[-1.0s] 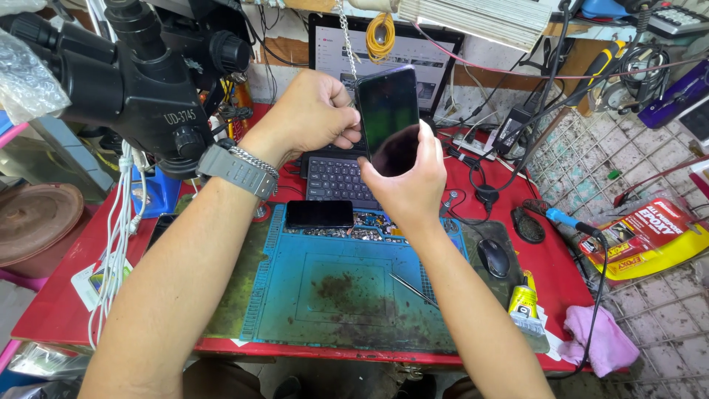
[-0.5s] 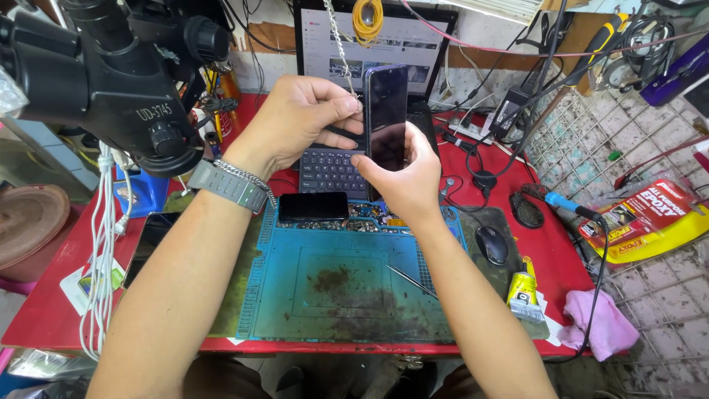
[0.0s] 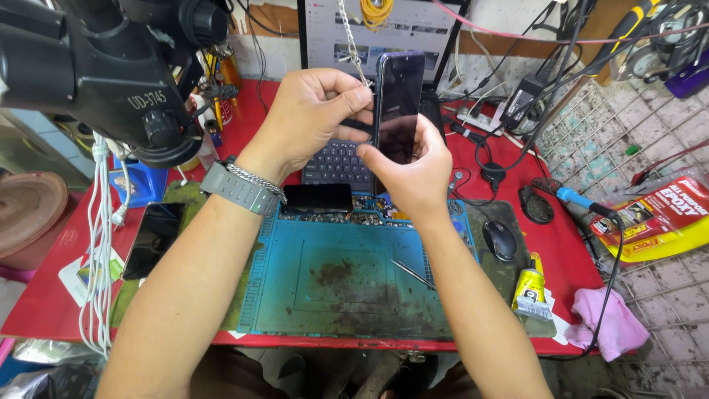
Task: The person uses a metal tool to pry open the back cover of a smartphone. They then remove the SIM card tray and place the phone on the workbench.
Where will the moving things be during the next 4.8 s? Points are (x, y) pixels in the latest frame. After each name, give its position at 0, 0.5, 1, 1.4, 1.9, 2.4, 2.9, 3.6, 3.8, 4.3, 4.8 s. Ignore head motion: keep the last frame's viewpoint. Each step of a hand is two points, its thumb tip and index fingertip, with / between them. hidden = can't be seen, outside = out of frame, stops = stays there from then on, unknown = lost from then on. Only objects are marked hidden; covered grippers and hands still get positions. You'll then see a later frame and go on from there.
black smartphone with cracked screen: (399, 109) (389, 191) (376, 258) (376, 259) (376, 260) (376, 261) (378, 258) (382, 257) (382, 257) (391, 254) (389, 255)
small SIM card tray: hidden hidden hidden hidden hidden (351, 255) (349, 252) (347, 257) (349, 261) (338, 277) (340, 287)
left hand: (369, 88)/(368, 96) (345, 182)/(349, 170) (351, 251)/(349, 238) (353, 254)/(352, 245) (351, 255)/(350, 253) (346, 256)/(348, 259) (346, 254)/(344, 256) (339, 263)/(331, 254) (344, 271)/(339, 258) (334, 273)/(335, 270) (342, 280)/(344, 275)
right hand: (362, 146)/(384, 127) (362, 222)/(389, 201) (359, 286)/(388, 256) (359, 286)/(388, 254) (359, 287)/(394, 254) (361, 287)/(396, 255) (361, 285)/(397, 254) (365, 286)/(399, 256) (366, 285)/(399, 255) (370, 281)/(396, 258) (370, 281)/(397, 257)

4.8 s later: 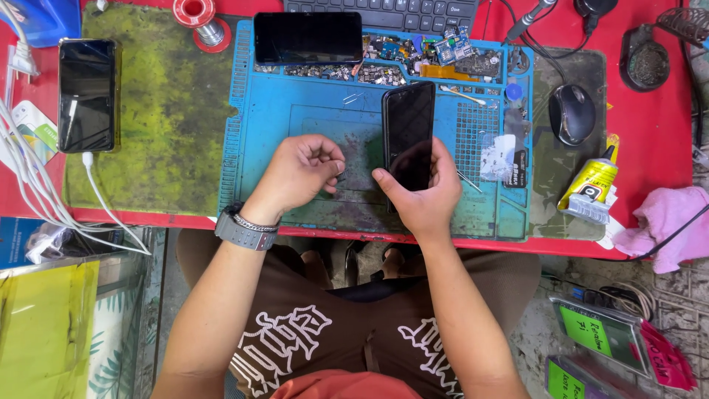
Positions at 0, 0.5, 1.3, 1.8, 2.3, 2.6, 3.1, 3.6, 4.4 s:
small SIM card tray: (338, 177) (337, 176) (336, 175) (341, 160) (359, 164) (359, 164) (356, 167) (265, 118) hidden
left hand: (341, 167)/(344, 160) (339, 164)/(342, 159) (331, 166)/(339, 164) (330, 152)/(334, 153) (336, 147)/(339, 147) (336, 189)/(325, 190) (346, 166)/(344, 162) (273, 132)/(276, 117) (274, 120)/(281, 102)

